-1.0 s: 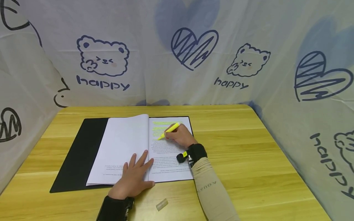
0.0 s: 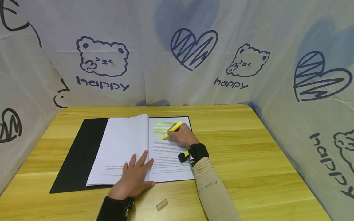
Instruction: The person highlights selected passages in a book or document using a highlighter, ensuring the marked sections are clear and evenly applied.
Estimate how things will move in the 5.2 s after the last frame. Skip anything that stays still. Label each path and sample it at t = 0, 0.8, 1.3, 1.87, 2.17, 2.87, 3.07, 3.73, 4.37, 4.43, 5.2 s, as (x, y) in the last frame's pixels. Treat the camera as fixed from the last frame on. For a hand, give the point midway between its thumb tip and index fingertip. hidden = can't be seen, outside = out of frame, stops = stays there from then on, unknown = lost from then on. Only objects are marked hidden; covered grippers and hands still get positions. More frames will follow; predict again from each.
yellow highlighter: (172, 130) (174, 130) (175, 130) (176, 129) (177, 130) (177, 129) (177, 129) (178, 129) (179, 129) stops
right hand: (168, 132) (169, 132) (171, 132) (172, 131) (172, 131) (173, 131) (173, 131) (174, 131) (175, 130) stops

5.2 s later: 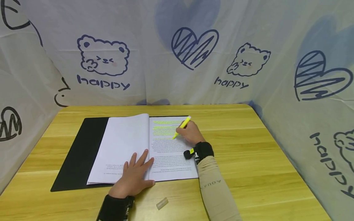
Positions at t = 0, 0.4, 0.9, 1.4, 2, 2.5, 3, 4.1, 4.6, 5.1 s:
yellow highlighter: (182, 128) (183, 127) (184, 127) (185, 127) (187, 127) (188, 127) (189, 127) (193, 126) (180, 122) (166, 131)
right hand: (178, 129) (179, 129) (180, 129) (181, 129) (182, 129) (183, 129) (184, 129) (188, 126) (175, 124) (162, 131)

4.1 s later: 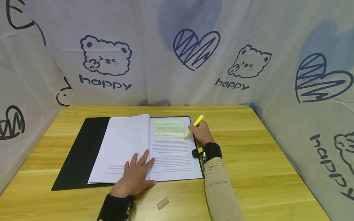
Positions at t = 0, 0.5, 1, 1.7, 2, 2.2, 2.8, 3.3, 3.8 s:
yellow highlighter: (194, 127) (181, 122) (167, 131) (165, 133) (165, 133) (166, 133) (168, 132) (171, 132) (173, 131)
right hand: (189, 127) (176, 124) (163, 131) (160, 134) (161, 134) (162, 134) (164, 133) (166, 133) (168, 133)

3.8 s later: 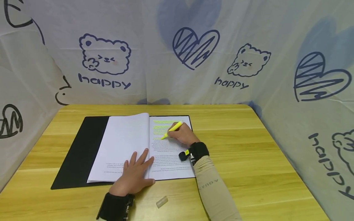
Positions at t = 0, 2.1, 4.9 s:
yellow highlighter: (172, 130) (178, 129) (186, 127)
right hand: (168, 132) (174, 130) (181, 129)

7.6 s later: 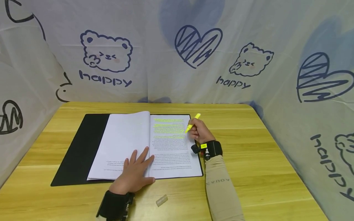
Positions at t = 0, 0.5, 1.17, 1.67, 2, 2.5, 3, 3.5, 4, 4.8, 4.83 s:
yellow highlighter: (193, 123) (171, 127) (166, 129) (166, 130) (167, 130) (168, 129) (170, 129) (173, 129) (176, 128) (180, 127) (179, 127)
right hand: (189, 124) (168, 129) (162, 131) (162, 132) (163, 131) (164, 130) (167, 131) (170, 130) (172, 130) (176, 129) (176, 129)

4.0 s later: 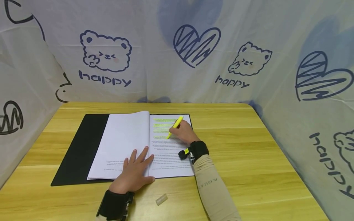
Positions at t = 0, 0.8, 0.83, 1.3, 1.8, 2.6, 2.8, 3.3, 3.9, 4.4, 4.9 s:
yellow highlighter: (175, 128) (179, 127) (179, 127) (182, 126) (185, 126) (188, 126) (188, 126) (191, 126) (192, 122) (170, 128) (165, 130)
right hand: (172, 129) (176, 129) (176, 129) (178, 128) (180, 128) (183, 127) (183, 127) (186, 127) (187, 123) (166, 128) (161, 131)

